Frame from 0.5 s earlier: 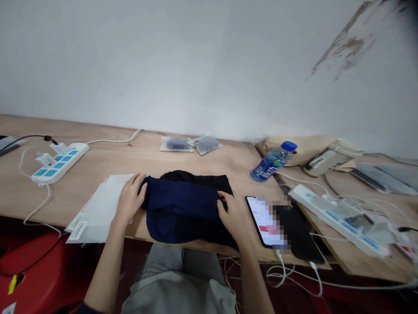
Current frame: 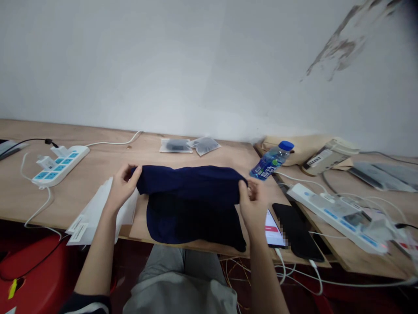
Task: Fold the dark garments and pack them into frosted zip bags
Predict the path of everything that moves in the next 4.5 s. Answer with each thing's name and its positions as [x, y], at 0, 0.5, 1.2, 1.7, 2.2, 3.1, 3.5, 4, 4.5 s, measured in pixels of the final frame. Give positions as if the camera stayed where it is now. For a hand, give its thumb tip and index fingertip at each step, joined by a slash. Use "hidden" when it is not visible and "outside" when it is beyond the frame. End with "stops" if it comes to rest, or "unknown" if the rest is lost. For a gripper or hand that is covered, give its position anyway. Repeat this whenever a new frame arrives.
navy garment: [191, 184] [195, 216] [192, 207] [194, 186] stops
navy garment: [206, 144] [206, 144] [206, 144] [206, 144] [200, 164] [187, 213] [187, 212] [194, 203] [193, 191]
frosted zip bag: [205, 145] [205, 145] [205, 145] [205, 145] [201, 165] [191, 214] [190, 214] [197, 203] [194, 190]
left hand: [141, 168]/[141, 167] [155, 150]/[154, 153] [182, 198]/[180, 182] [182, 198]/[180, 182] [182, 198]/[180, 182] [158, 223]/[166, 218] [161, 234]/[170, 231] [171, 219]/[177, 216] [158, 188]/[158, 186]
right hand: [241, 182]/[243, 179] [256, 171]/[256, 172] [206, 200]/[209, 190] [206, 149]/[209, 145] unknown

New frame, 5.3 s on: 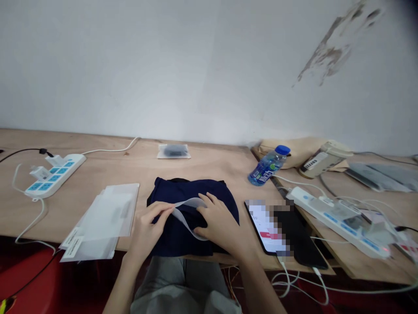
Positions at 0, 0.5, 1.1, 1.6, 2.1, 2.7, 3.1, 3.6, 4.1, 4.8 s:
navy garment: [191, 215] [195, 193] [210, 206] [198, 207] [193, 208] [202, 208] [199, 205] [191, 192] [202, 202] [196, 219]
frosted zip bag: [189, 214] [193, 195] [149, 203] [117, 211] [112, 212] stops
left hand: [170, 208]/[176, 208] [162, 200]/[161, 191] [132, 199]/[131, 199] [112, 197]/[104, 189] [191, 217]/[182, 204] [192, 220]/[183, 200] [159, 206]/[159, 200] [160, 196]/[160, 190] [150, 186]/[149, 184] [167, 184]/[167, 178]
right hand: [198, 224]/[196, 215] [205, 196]/[200, 196] [210, 204]/[205, 203] [202, 209]/[204, 204] [202, 211]/[201, 207] [223, 210]/[227, 202] [235, 215]/[233, 203] [225, 195]/[222, 190] [251, 192]/[253, 188] [226, 185]/[226, 182]

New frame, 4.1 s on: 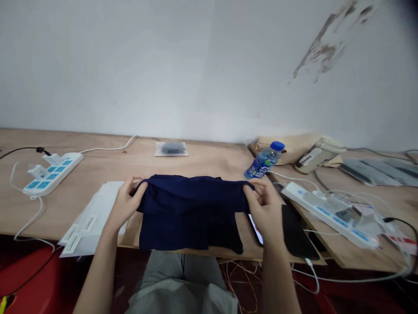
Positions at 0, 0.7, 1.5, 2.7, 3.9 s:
navy garment: [195, 194] [191, 212] [186, 218] stops
navy garment: [172, 148] [172, 148] [172, 147] [209, 197] [187, 199]
frosted zip bag: [171, 149] [171, 149] [171, 148] [209, 196] [189, 198]
left hand: [147, 182]/[145, 180] [164, 181]/[164, 175] [172, 151]/[172, 153] [210, 183]/[214, 184] [165, 192]/[170, 191]
right hand: [244, 186]/[247, 182] [222, 180]/[222, 177] [205, 206]/[205, 195] [224, 206]/[227, 201] [199, 200]/[203, 180]

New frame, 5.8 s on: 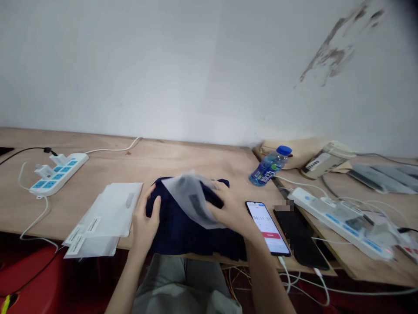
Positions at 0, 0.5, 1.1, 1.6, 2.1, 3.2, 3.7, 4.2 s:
navy garment: [204, 195] [210, 213] [204, 205] [205, 204] [192, 207] [203, 207] [192, 214] [192, 204]
frosted zip bag: [193, 199] [172, 211] [118, 209] stops
left hand: [160, 198]/[157, 186] [157, 200]/[156, 204] [139, 201]/[135, 193] [193, 208]/[190, 195] [145, 198]/[144, 184] [155, 156]/[152, 154] [186, 204]/[184, 188] [188, 192]/[183, 176]
right hand: [203, 202]/[198, 190] [204, 210]/[200, 213] [198, 209]/[195, 206] [227, 210]/[227, 220] unknown

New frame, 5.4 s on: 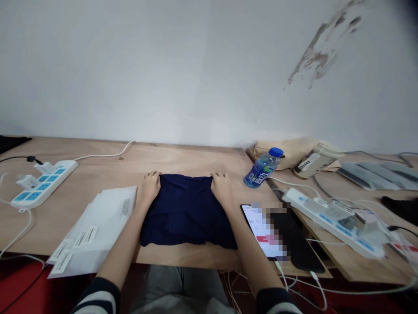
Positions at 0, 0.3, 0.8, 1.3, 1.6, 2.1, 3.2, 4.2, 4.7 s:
navy garment: [187, 209] [188, 209] [187, 212] [188, 216] [186, 215] [194, 220] [194, 220] [192, 215] [188, 213]
left hand: [159, 178]/[162, 174] [158, 175]/[160, 175] [143, 226]/[145, 225] [183, 212]/[186, 198] [167, 211]/[164, 194] [203, 226]/[201, 213] [189, 213]/[196, 205] [174, 214]/[178, 198] [130, 220]/[122, 215]
right hand: [215, 180]/[210, 175] [220, 180]/[215, 180] [238, 232]/[236, 231] [198, 211]/[193, 202] [213, 213]/[209, 202] [210, 203]/[213, 204] [202, 206]/[202, 207] [196, 211]/[200, 208] [191, 211]/[196, 206]

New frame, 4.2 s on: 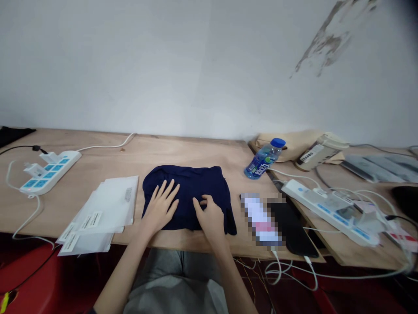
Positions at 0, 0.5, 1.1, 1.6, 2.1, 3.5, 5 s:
navy garment: [191, 202] [188, 201] [188, 201] [190, 199] [191, 205] [193, 200] [191, 185]
frosted zip bag: [110, 204] [110, 203] [118, 193] [154, 163] [189, 173] [192, 182] [183, 178]
left hand: [175, 201]/[178, 186] [133, 207]/[124, 202] [111, 201]/[109, 203] [139, 173]/[139, 170] [172, 173]/[181, 169] [186, 195]/[188, 190] [187, 197]/[192, 181]
right hand: [196, 199]/[200, 197] [191, 199]/[196, 195] [193, 197]/[192, 191] [194, 199]/[195, 185] [203, 207]/[189, 197] [204, 203]/[199, 193] [204, 189]/[201, 187]

